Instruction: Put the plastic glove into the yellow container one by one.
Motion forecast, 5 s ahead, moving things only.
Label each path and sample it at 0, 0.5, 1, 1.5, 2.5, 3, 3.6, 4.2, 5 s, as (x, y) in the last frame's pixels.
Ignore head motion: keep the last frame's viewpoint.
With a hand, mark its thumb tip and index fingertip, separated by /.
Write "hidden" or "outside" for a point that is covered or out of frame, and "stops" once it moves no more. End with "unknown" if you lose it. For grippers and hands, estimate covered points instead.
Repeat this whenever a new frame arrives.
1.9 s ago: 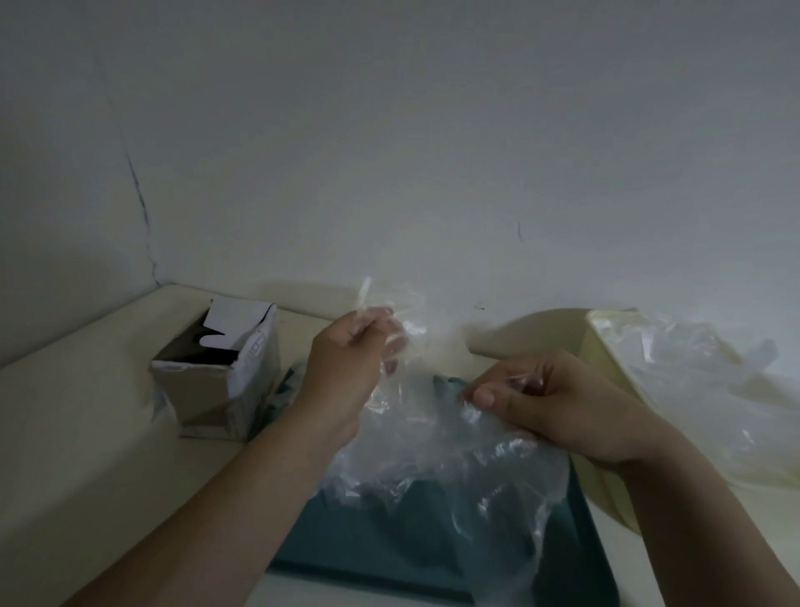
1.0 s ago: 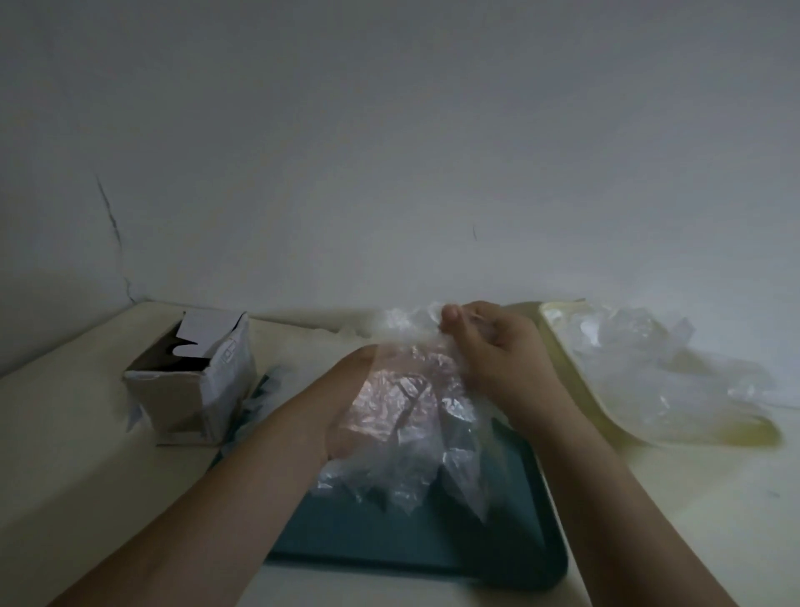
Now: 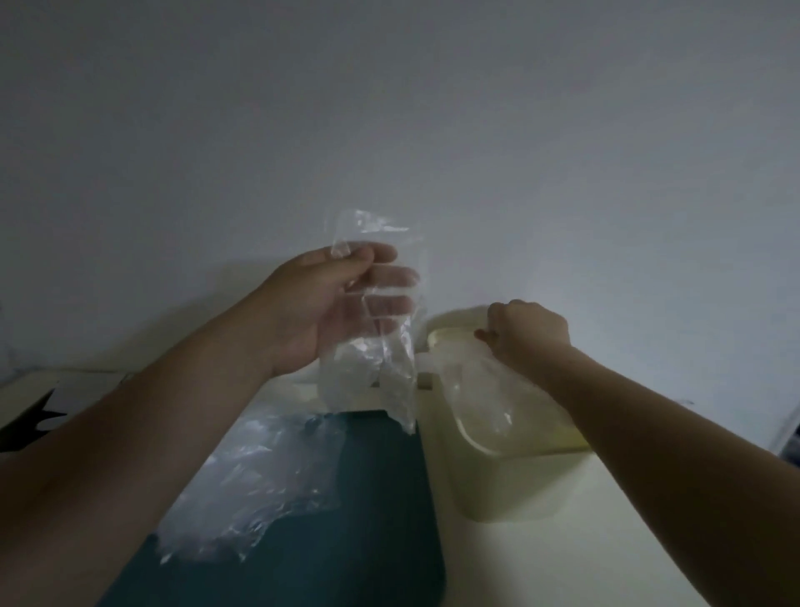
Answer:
clear plastic glove: (372, 319) (510, 371) (485, 373) hidden hidden hidden hidden hidden hidden
clear plastic glove: hidden hidden hidden hidden (292, 428) (302, 447) (318, 453) (363, 467) (311, 470)
left hand: (366, 257)/(391, 262) (489, 347)/(484, 326) (436, 319)/(424, 296) (389, 371)/(391, 359) (284, 382)/(296, 395) (283, 411)/(283, 424) (287, 418)/(289, 430) (331, 537)/(331, 517) (275, 404)/(300, 404)
right hand: (479, 327)/(496, 325) (552, 270)/(548, 254) (458, 411)/(450, 388) (481, 384)/(468, 366) (304, 413)/(316, 414) (314, 395)/(320, 409) (331, 383)/(328, 395) (356, 392)/(364, 415) (322, 407)/(314, 413)

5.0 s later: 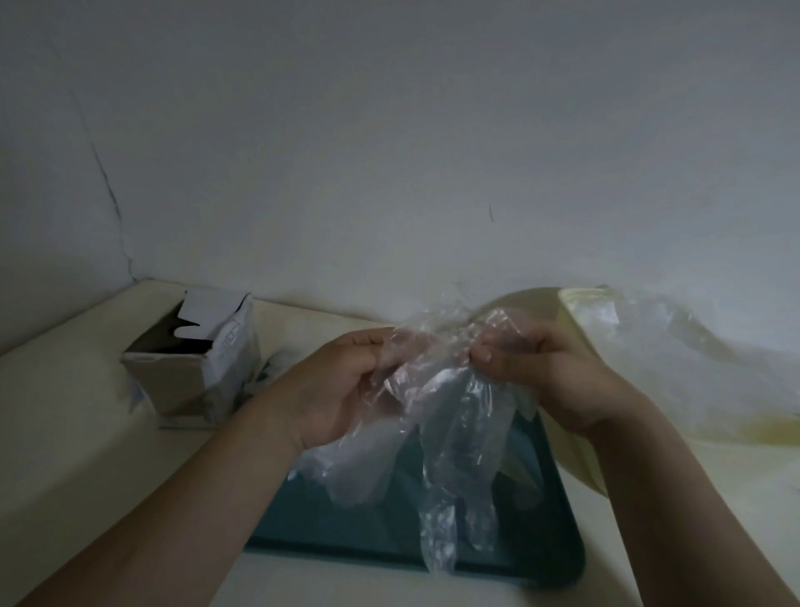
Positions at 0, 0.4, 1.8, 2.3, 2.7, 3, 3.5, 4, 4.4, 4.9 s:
clear plastic glove: (456, 419) (450, 424) (685, 330) (640, 334) (631, 346) hidden hidden hidden hidden hidden
clear plastic glove: hidden hidden hidden hidden hidden hidden (378, 400) (393, 346) (404, 367) (372, 348)
left hand: (416, 344)/(436, 348) (417, 346)/(430, 353) (637, 296)/(644, 283) (605, 286)/(604, 266) (569, 287)/(568, 271) (492, 337)/(493, 328) (380, 413)/(363, 425) (392, 333)/(405, 338) (347, 280)/(397, 330) (347, 306)/(354, 306)
right hand: (474, 355)/(465, 360) (467, 327)/(460, 347) outside/(792, 208) (601, 375)/(586, 340) (609, 399)/(595, 369) (586, 317)/(577, 304) (452, 373)/(425, 366) (432, 359)/(427, 304) (437, 335)/(453, 346) (478, 304)/(478, 312)

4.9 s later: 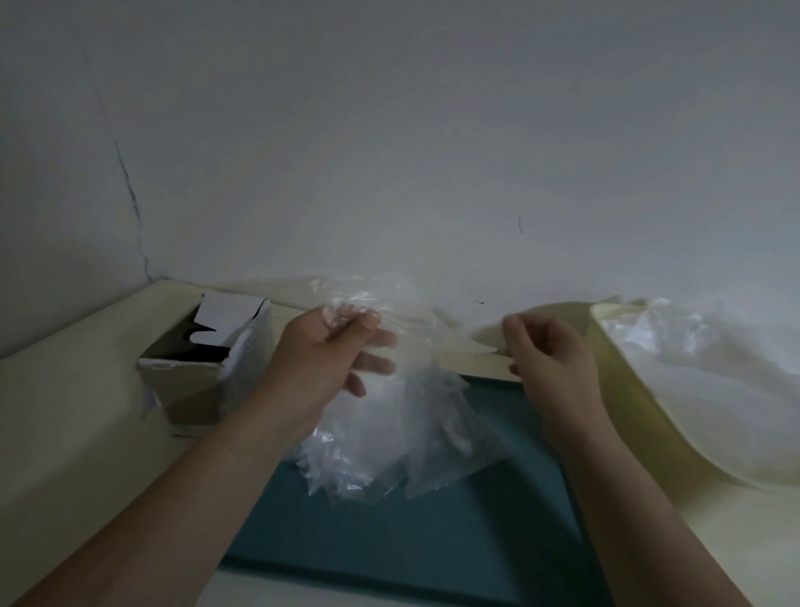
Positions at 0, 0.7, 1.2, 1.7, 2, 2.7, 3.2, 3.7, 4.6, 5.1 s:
clear plastic glove: (394, 363) (494, 399) (491, 431) (468, 441) (455, 422) (597, 334) (726, 280) (731, 377) (683, 376) hidden
left hand: (370, 318)/(377, 318) (415, 453)/(438, 469) (409, 350)/(414, 355) (364, 290)/(426, 353) (398, 341)/(417, 353) (525, 301)/(541, 301) (754, 172)/(774, 183) (686, 336)/(679, 314) (669, 351)/(680, 362) (484, 392)/(477, 379)
right hand: (507, 321)/(506, 329) (497, 342)/(495, 333) (486, 376)/(475, 387) (463, 365)/(460, 369) (478, 350)/(476, 366) (693, 257)/(670, 259) (652, 334)/(666, 311) outside (656, 425)/(637, 406) (537, 356)/(505, 333)

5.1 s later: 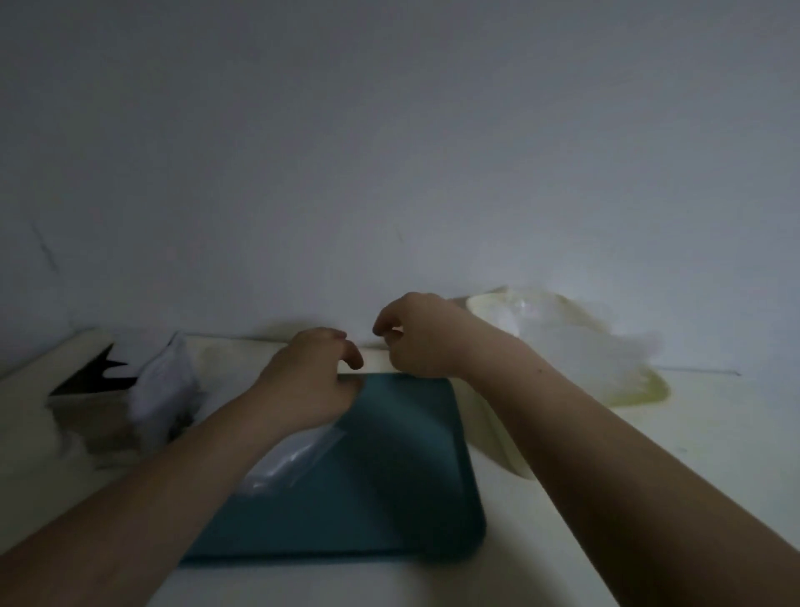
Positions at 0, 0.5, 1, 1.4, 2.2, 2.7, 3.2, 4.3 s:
clear plastic glove: hidden (297, 414) (295, 377) (319, 406) (348, 440) (357, 462) (313, 419) (297, 382)
left hand: (363, 380)/(362, 371) (310, 407)/(312, 413) (307, 352)/(319, 372) (298, 344)/(316, 358) (295, 419)/(314, 403) (299, 394)/(300, 403) (282, 354)/(282, 354) (272, 323)/(284, 326)
right hand: (394, 342)/(375, 328) (369, 388)/(342, 374) (314, 376)/(317, 335) (352, 360)/(357, 354) (350, 371)/(346, 371) (340, 414)/(340, 423) (330, 357)/(333, 361) (357, 301)/(351, 312)

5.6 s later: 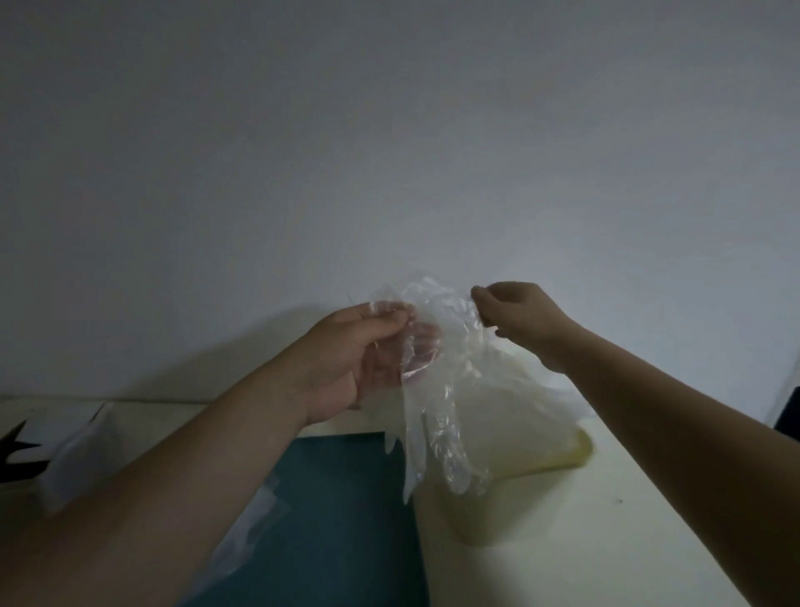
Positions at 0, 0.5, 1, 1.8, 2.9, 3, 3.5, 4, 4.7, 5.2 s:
clear plastic glove: (431, 369) (480, 389) (459, 406) (500, 434) hidden hidden hidden hidden hidden hidden
clear plastic glove: hidden hidden hidden hidden (256, 475) (254, 470) (264, 461) (258, 446) (314, 507) (279, 511)
left hand: (410, 321)/(420, 317) (449, 333)/(454, 337) (439, 351)/(424, 356) (424, 386)/(429, 391) (263, 424)/(228, 468) (256, 413)/(228, 458) (266, 432)/(270, 442) (200, 399)/(209, 416) (243, 532)/(237, 514) (230, 438)/(233, 448)
right hand: (474, 289)/(476, 311) (527, 356)/(519, 348) (450, 417)/(440, 376) (459, 385)/(449, 374) (283, 484)/(294, 433) (272, 481)/(288, 407) (296, 421)/(310, 428) (358, 402)/(354, 414) (310, 439)/(297, 441) (278, 476)/(273, 481)

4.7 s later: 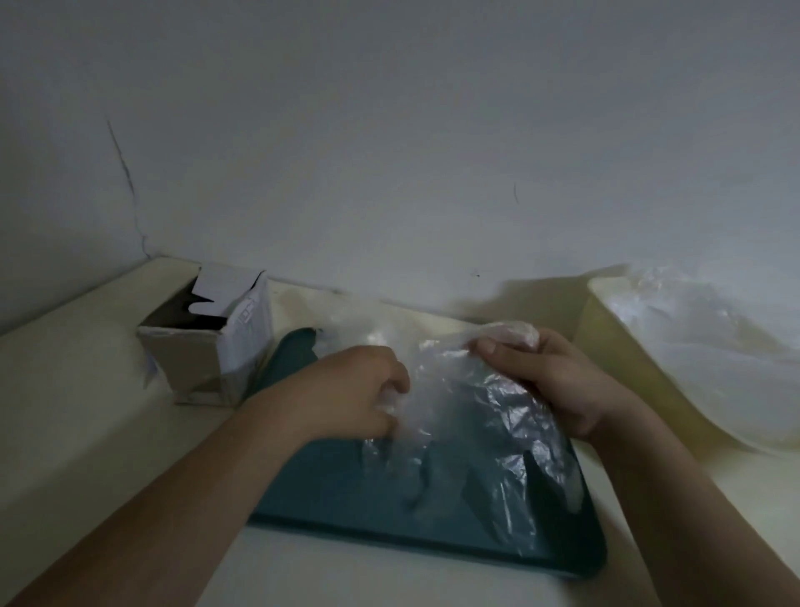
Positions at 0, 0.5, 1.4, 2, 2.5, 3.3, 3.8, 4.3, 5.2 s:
clear plastic glove: (481, 419) (456, 416) (453, 395) (431, 391) (631, 380) (670, 248) (722, 347) (674, 337) hidden
left hand: (397, 425)/(396, 407) (398, 331)/(402, 342) (384, 294)/(398, 313) (425, 292)/(447, 297) (611, 259)/(598, 263) (680, 205)/(713, 176) (698, 323)/(678, 292) (630, 311)/(627, 307) (442, 399)/(426, 390)
right hand: (486, 349)/(467, 348) (460, 381)/(448, 385) (476, 347)/(473, 351) (481, 336)/(442, 328) (704, 305)/(675, 307) (645, 306)/(654, 273) (783, 251)/(762, 230) (644, 367)/(611, 337) (505, 336)/(477, 328)

